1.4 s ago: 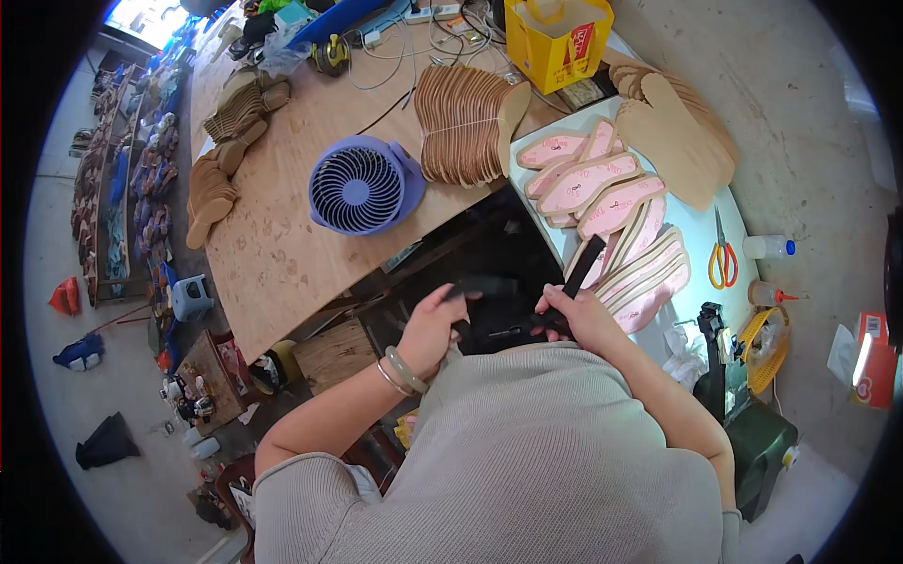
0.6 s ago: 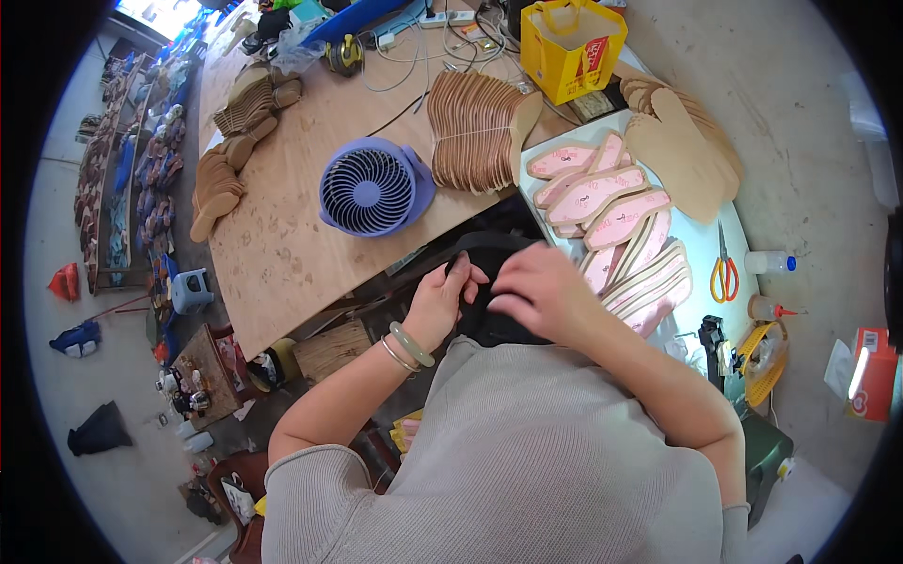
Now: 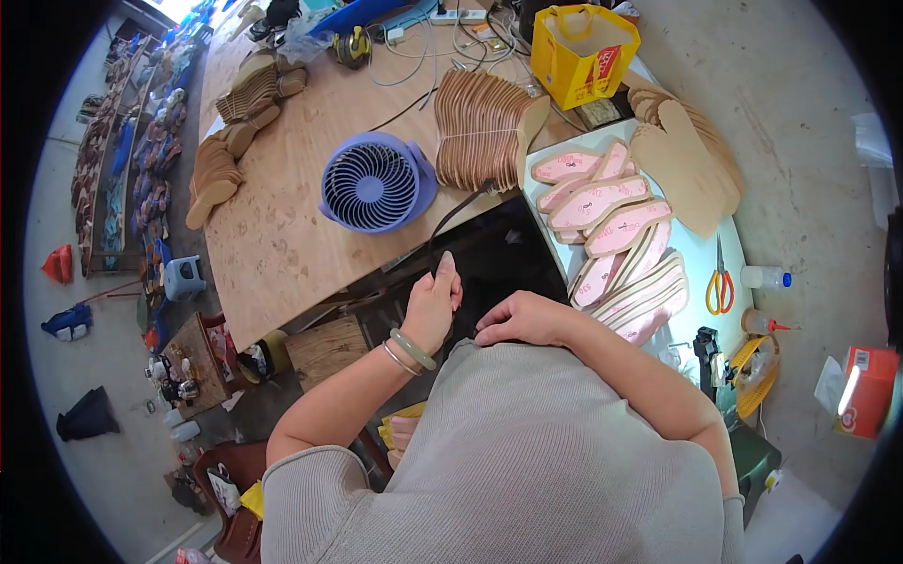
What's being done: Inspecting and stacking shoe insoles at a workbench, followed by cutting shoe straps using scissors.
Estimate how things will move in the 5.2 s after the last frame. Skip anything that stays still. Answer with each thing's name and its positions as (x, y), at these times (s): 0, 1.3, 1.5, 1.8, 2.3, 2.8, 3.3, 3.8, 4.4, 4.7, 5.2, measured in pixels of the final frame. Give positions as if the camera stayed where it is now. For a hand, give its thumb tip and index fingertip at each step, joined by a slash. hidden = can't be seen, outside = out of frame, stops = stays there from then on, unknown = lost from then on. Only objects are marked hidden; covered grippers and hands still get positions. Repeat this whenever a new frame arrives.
black strap with buckle: (435, 247) (479, 269) (496, 283) (488, 295) (478, 321) (476, 322) (478, 345) (538, 315) (577, 305) (558, 334) (558, 341)
left hand: (448, 254)/(453, 293) (472, 372)/(459, 375) (451, 390)/(435, 402) (479, 360)/(471, 350) (496, 357)/(496, 348) (484, 356)/(488, 348) (461, 341)/(473, 343) (427, 339)/(422, 324) (521, 393)/(528, 377) (530, 365)/(525, 341) (533, 366)/(524, 345)
right hand: (483, 343)/(484, 332) (488, 308)/(499, 314) (488, 309)/(500, 316) (486, 312)/(498, 320) (498, 322)/(497, 322) (583, 356)/(580, 352) (551, 363)/(550, 357) (539, 356)/(545, 352) (565, 319)/(563, 337) (569, 319)/(565, 337) (573, 331)/(571, 348)

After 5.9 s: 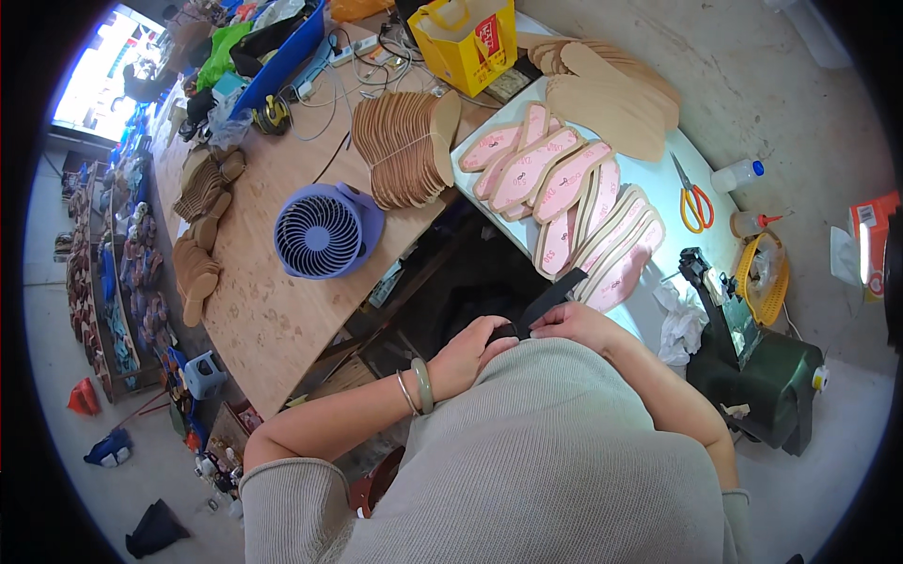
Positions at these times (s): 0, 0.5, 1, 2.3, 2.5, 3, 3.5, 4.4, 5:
black strap with buckle: (529, 316) (525, 314) (522, 295) (543, 300) (548, 300) (558, 270) (560, 276) (536, 286) (536, 299)
left hand: (512, 345)/(505, 324) (506, 342)/(497, 329) (501, 321)/(497, 319) (530, 325)/(514, 329) (533, 322)/(519, 322) (537, 288)/(533, 286) (538, 296)/(537, 291) (512, 297)/(519, 292) (525, 323)/(521, 306)
right hand: (534, 336)/(530, 335) (541, 327)/(538, 326) (619, 367)/(621, 377) (624, 374)/(622, 379) (625, 380)/(623, 384) (625, 417)/(623, 418) (561, 301)/(551, 299) (531, 305)/(526, 307) (533, 315)/(529, 308)

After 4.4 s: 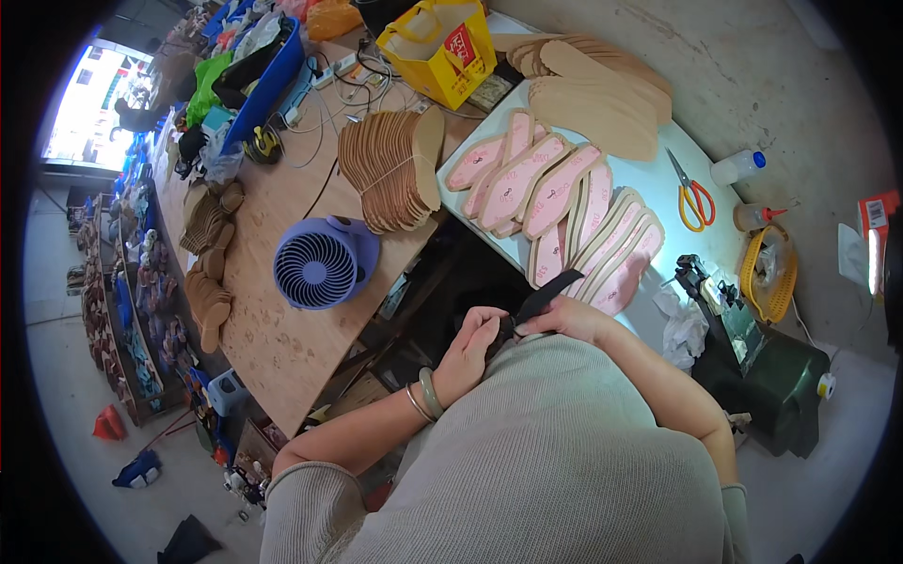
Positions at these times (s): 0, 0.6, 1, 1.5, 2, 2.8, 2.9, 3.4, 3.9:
black strap with buckle: (525, 312) (525, 325) (523, 325) (520, 333) (518, 337) (507, 326) (508, 327) (511, 332) (509, 335)
left hand: (500, 325)/(509, 318) (514, 351)/(510, 332) (515, 357)/(509, 335) (506, 352)/(506, 334) (501, 344)/(506, 339) (492, 333)/(492, 323) (494, 338)/(495, 327) (500, 351)/(500, 338) (496, 354)/(493, 335)
right hand: (520, 330)/(517, 331) (523, 340)/(520, 332) (522, 344)/(519, 331) (522, 341)/(522, 330) (520, 340)/(525, 332) (512, 329)/(517, 323) (513, 329)/(517, 322) (523, 338)/(525, 328) (569, 288)/(563, 270)

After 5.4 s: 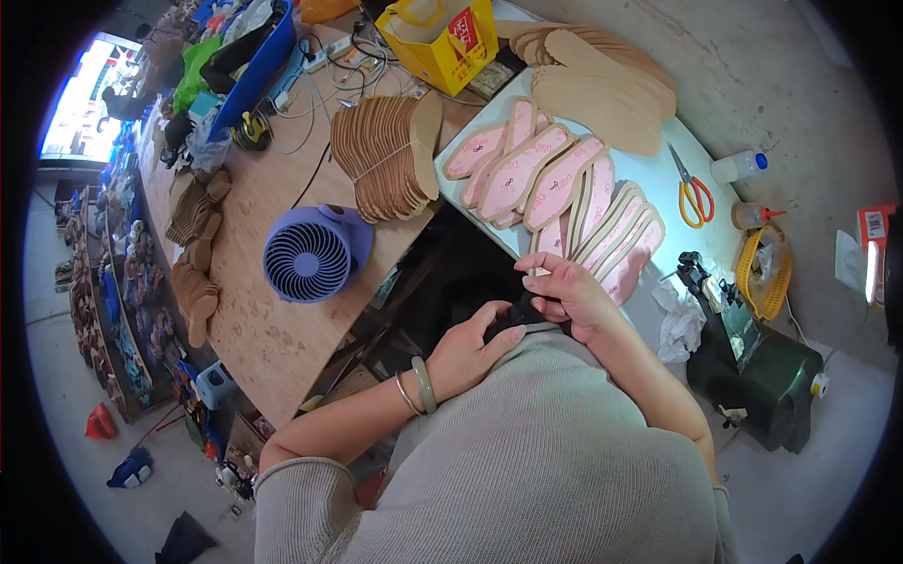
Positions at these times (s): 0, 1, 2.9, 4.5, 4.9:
left hand: (521, 333)/(507, 311) (509, 303)/(526, 331) (511, 326)/(524, 330) (520, 344)/(511, 327) (517, 335)/(512, 331)
right hand: (530, 282)/(523, 271) (542, 324)/(548, 313) (535, 334)/(537, 329) (535, 332)/(537, 324) (535, 328)/(535, 320)

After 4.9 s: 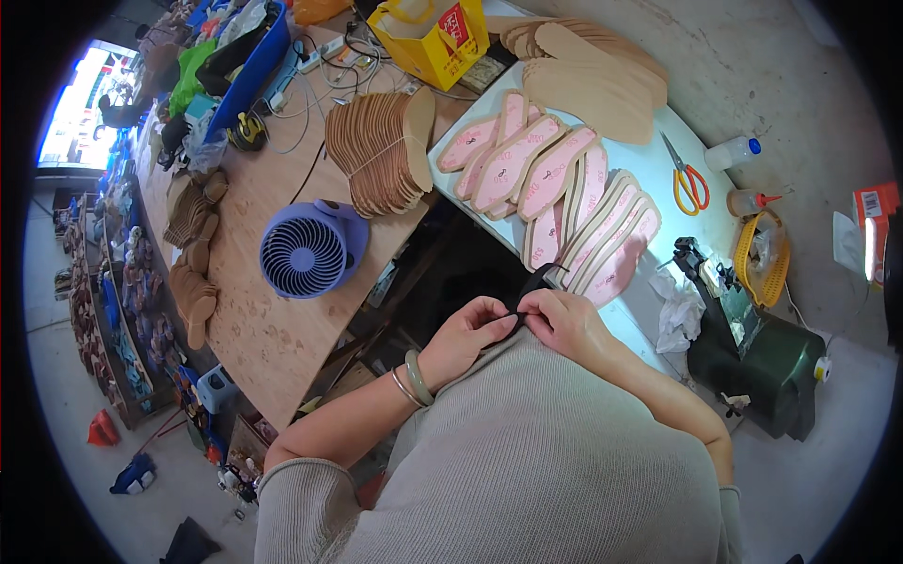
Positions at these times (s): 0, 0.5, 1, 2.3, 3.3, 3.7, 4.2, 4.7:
left hand: (512, 322)/(508, 319) (499, 303)/(504, 301) (507, 294)/(509, 297) (506, 302)/(514, 304) (497, 300)/(511, 308) (501, 299)/(511, 309) (496, 297)/(511, 301) (503, 292)/(518, 298)
right hand: (530, 315)/(530, 306) (529, 316)/(534, 298) (536, 310)/(536, 300) (522, 290)/(528, 290) (518, 294)/(519, 294) (522, 292)/(520, 290) (511, 290)/(509, 286) (518, 290)/(518, 286)

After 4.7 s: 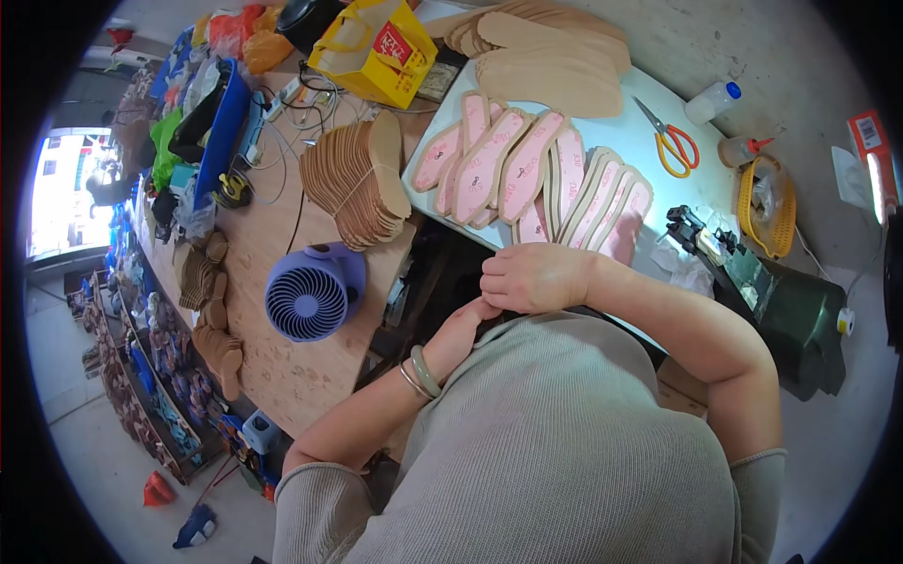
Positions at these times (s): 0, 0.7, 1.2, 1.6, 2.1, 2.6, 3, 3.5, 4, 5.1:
black strap with buckle: (497, 319) (512, 309) (509, 303) (514, 308) (521, 316) (518, 323) stops
left hand: (494, 306)/(511, 307) (494, 307)/(504, 311) (494, 307)/(504, 300) (495, 307)/(506, 301) (502, 319)/(508, 309) (511, 342)/(508, 324) (516, 345)/(509, 337) (525, 354)/(515, 339) (521, 350)/(519, 326) (519, 352)/(510, 333)
right hand: (507, 303)/(506, 298) (513, 292)/(513, 287) (514, 285)/(512, 274) (569, 324)/(563, 322) (566, 326)/(547, 321) (550, 325)/(536, 324) (545, 330)/(529, 327) (537, 333)/(522, 331) (531, 326)/(523, 327) (527, 324)/(527, 318)

